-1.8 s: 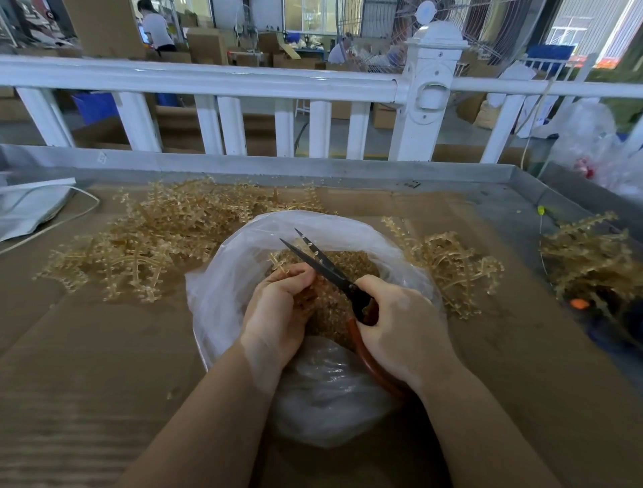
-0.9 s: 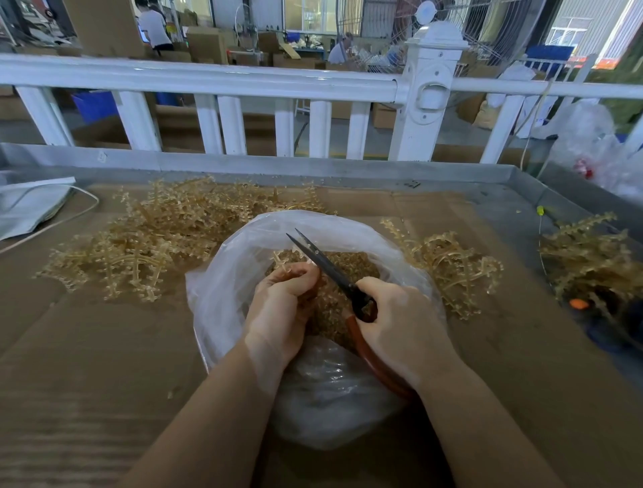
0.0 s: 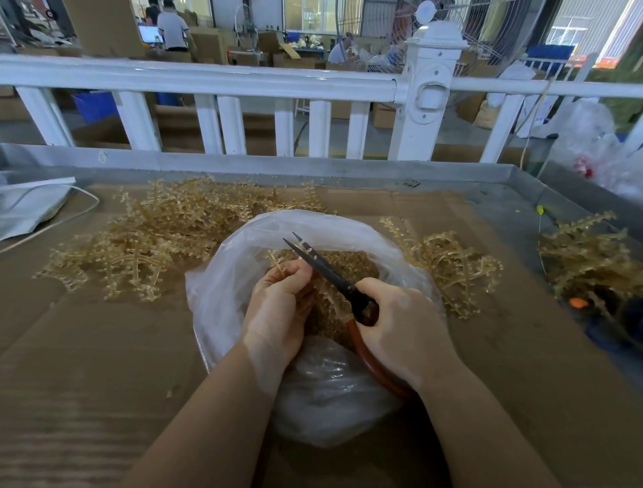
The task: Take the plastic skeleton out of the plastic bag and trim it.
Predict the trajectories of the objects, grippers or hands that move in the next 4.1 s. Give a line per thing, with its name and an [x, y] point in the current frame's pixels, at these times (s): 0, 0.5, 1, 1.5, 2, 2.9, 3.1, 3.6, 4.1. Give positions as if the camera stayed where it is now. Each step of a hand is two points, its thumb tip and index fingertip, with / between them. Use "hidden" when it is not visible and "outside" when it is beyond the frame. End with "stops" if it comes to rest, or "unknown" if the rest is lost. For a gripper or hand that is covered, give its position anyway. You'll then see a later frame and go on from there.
red-handled scissors: [356, 297] [355, 297] [357, 295] [359, 296] [358, 292] [357, 291] [355, 294] [354, 294] [360, 284]
left hand: [312, 264]/[314, 265] [316, 268]/[316, 266] [320, 272]/[315, 273] [322, 270]/[316, 271] [325, 272]/[321, 277] [320, 263]/[319, 263] [319, 269]/[321, 265] [321, 270]/[328, 264] [304, 262]/[318, 254]
right hand: [348, 308]/[347, 307] [345, 305]/[349, 311] [347, 305]/[346, 300] [339, 303]/[347, 305] [334, 304]/[344, 291] [330, 305]/[345, 297] [327, 308]/[345, 301] [326, 306]/[345, 302] [345, 300]/[346, 283]

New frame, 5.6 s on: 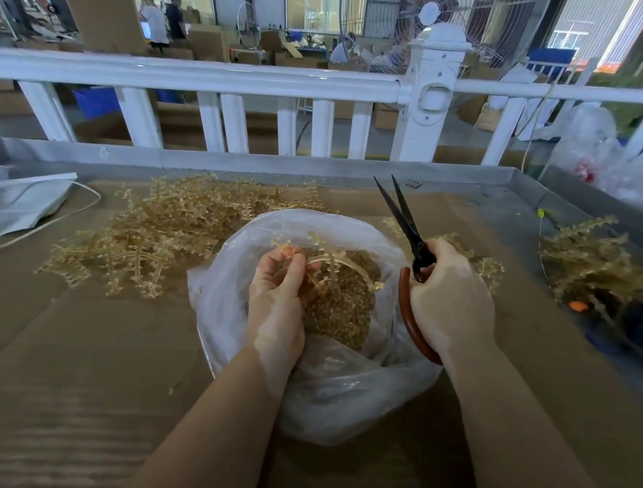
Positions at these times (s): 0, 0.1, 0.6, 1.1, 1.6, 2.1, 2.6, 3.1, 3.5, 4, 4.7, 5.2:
red-handled scissors: [420, 253] [416, 249] [377, 262] [364, 263] [363, 261] [364, 261] [363, 258] [363, 263] [373, 260] [370, 268] [370, 281] [366, 290]
golden plastic skeleton sprig: [330, 261] [330, 258] [336, 263] [331, 272] [332, 271] [333, 274] [331, 271] [333, 270] [340, 264] [335, 256] [324, 249] [322, 242]
left hand: [303, 255]/[299, 249] [308, 262]/[300, 249] [316, 268]/[320, 253] [341, 280]/[325, 282] [344, 282]/[324, 282] [344, 282]/[326, 283] [338, 279]/[323, 281] [329, 279]/[332, 258] [337, 267]/[341, 258] [312, 264]/[318, 257] [300, 260]/[283, 254] [322, 274]/[317, 257]
right hand: [408, 259]/[416, 237] [401, 256]/[403, 240] [359, 268]/[358, 248] [350, 273]/[342, 253] [343, 275]/[344, 255] [346, 273]/[347, 253] [355, 272]/[351, 254] [357, 276]/[355, 254] [358, 269]/[363, 248] [341, 273]/[356, 265] [339, 295]/[352, 289] [338, 308]/[343, 281]

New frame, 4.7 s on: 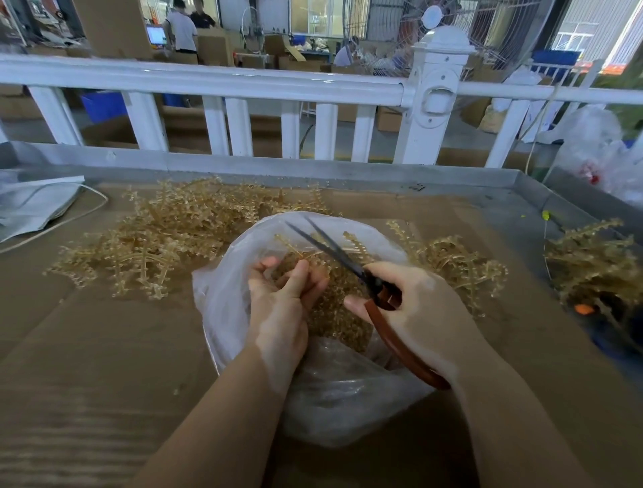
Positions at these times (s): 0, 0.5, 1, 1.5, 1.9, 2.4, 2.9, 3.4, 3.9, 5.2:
red-handled scissors: [373, 283] [369, 292] [390, 275] [389, 307] [390, 300] [376, 300] [368, 301] [367, 303] [370, 305] [377, 303]
golden plastic skeleton sprig: [328, 252] [325, 244] [316, 240] [318, 238] [319, 231] [324, 235] [324, 242] [322, 242] [320, 240] [334, 248]
left hand: [303, 262]/[287, 256] [326, 276]/[320, 259] [321, 268]/[313, 250] [318, 267]/[310, 244] [321, 271]/[311, 243] [318, 273]/[311, 244] [325, 272]/[316, 248] [327, 277]/[309, 243] [323, 275]/[286, 235] [326, 279]/[293, 238]
right hand: [343, 297]/[355, 291] [341, 310]/[346, 283] [360, 281]/[376, 290] [362, 317]/[383, 325] [366, 307]/[382, 322] [349, 310]/[376, 322] [337, 311]/[361, 312] [337, 315]/[362, 317] [340, 316]/[365, 317] [347, 313]/[372, 310]

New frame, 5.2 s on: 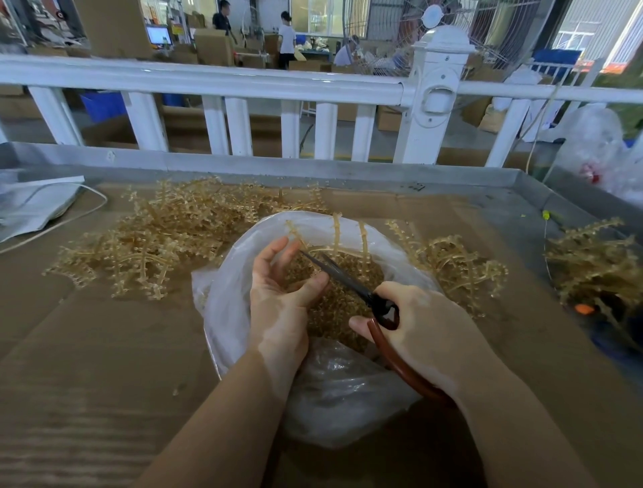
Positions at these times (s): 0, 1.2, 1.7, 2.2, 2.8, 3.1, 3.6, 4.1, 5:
golden plastic skeleton sprig: [334, 248] [329, 245] [326, 239] [327, 235] [335, 241] [332, 240] [329, 242] [339, 265] [338, 261]
left hand: [326, 279]/[292, 238] [326, 277]/[305, 234] [327, 280]/[303, 235] [326, 278]/[304, 236] [331, 285]/[313, 238] [330, 282]/[310, 236] [310, 266]/[303, 245] [323, 279]/[310, 262] [325, 280]/[315, 266]
right hand: [346, 313]/[371, 310] [339, 315]/[375, 327] [332, 313]/[363, 327] [333, 314]/[370, 328] [340, 306]/[371, 327] [336, 308]/[366, 329] [341, 319]/[372, 329] [332, 312]/[360, 316] [335, 306]/[362, 319]

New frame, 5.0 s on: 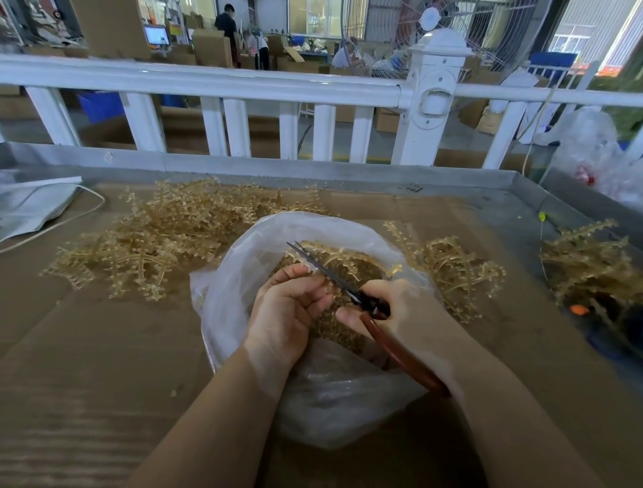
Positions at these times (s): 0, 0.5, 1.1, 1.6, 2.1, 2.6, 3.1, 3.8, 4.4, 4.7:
red-handled scissors: [365, 301] [377, 302] [437, 283] [363, 299] [356, 300] [356, 302] [357, 303] [344, 298] [352, 301] [353, 300]
golden plastic skeleton sprig: [337, 262] [321, 258] [324, 257] [330, 267] [339, 269] [337, 272] [339, 276] [339, 272] stops
left hand: [323, 281]/[313, 267] [308, 272]/[297, 263] [301, 263]/[296, 263] [307, 264]/[313, 262] [312, 269]/[314, 265] [311, 269]/[314, 266] [315, 270]/[319, 268] [311, 269]/[317, 270] [310, 264]/[314, 264] [313, 265]/[320, 263]
right hand: [333, 307]/[360, 320] [343, 316]/[371, 319] [404, 295]/[418, 291] [329, 303]/[353, 311] [324, 302]/[345, 299] [322, 307]/[349, 309] [322, 309]/[349, 310] [312, 298]/[336, 302] [319, 302]/[340, 301] [321, 303]/[342, 303]

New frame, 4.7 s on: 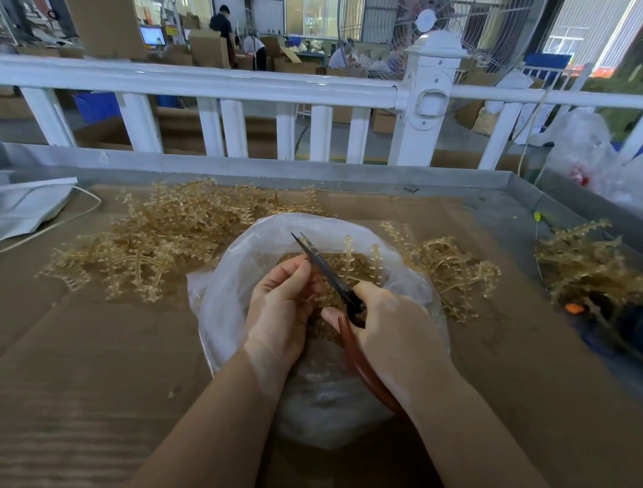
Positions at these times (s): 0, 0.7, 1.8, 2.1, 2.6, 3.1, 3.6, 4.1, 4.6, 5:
red-handled scissors: [351, 300] [351, 302] [348, 298] [350, 298] [375, 267] [369, 291] [373, 303] [383, 307] [382, 306] [388, 317]
golden plastic skeleton sprig: [342, 273] [343, 275] [346, 277] [347, 277] [338, 265] [328, 241] [328, 252] [331, 257] [334, 255] [322, 250]
left hand: [311, 266]/[317, 263] [312, 265]/[318, 271] [315, 269]/[318, 280] [316, 269]/[319, 281] [315, 269]/[311, 267] [303, 265]/[296, 254] [311, 271]/[305, 259] [303, 269]/[283, 262] [314, 276]/[309, 254] [304, 270]/[299, 250]
right hand: [319, 303]/[340, 303] [321, 304]/[345, 313] [315, 295]/[340, 305] [313, 298]/[339, 307] [353, 277]/[356, 273] [337, 300]/[359, 303] [341, 313]/[358, 309] [350, 321]/[373, 321] [350, 315]/[370, 309] [361, 328]/[374, 329]

